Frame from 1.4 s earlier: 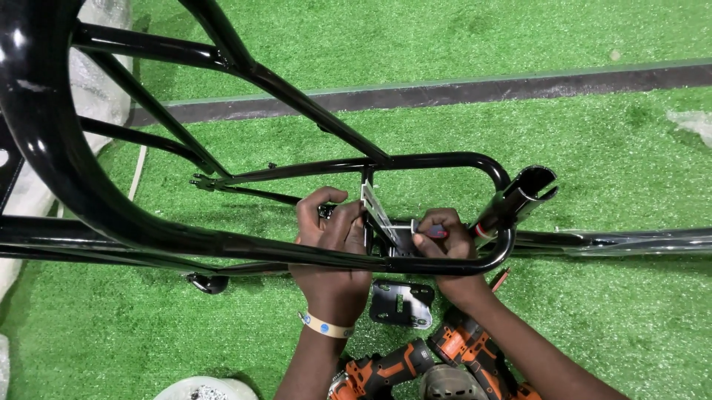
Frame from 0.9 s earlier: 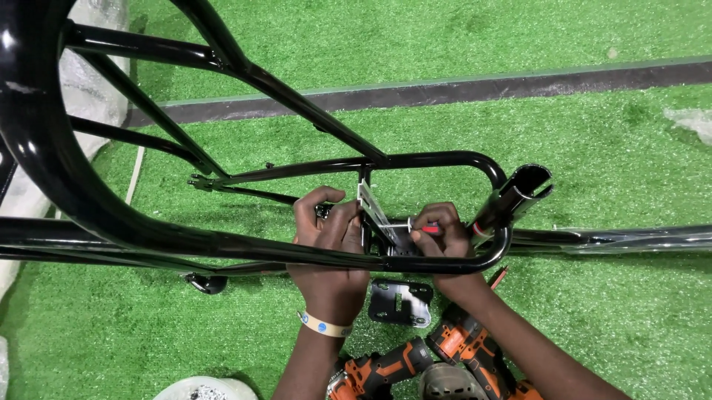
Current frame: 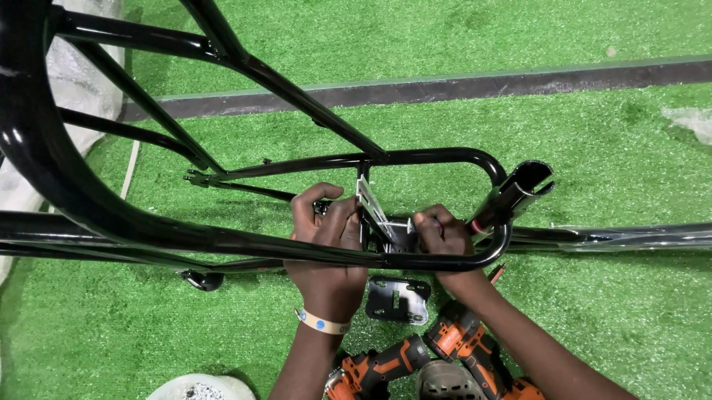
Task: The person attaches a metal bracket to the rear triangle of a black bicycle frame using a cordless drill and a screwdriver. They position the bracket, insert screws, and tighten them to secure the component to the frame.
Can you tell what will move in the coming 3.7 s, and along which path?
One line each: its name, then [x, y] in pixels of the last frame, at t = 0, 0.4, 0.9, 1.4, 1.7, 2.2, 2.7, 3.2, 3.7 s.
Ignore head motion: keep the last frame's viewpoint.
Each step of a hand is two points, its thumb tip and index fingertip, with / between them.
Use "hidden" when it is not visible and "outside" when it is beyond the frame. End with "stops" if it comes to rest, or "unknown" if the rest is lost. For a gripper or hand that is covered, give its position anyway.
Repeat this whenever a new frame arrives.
right hand: [416, 220]/[415, 231] [418, 208]/[414, 220] [409, 230]/[416, 210] [408, 232]/[415, 211] [415, 224]/[413, 232] [418, 224]/[416, 223] [411, 235]/[419, 224] [398, 245]/[397, 230] [416, 206]/[411, 191]

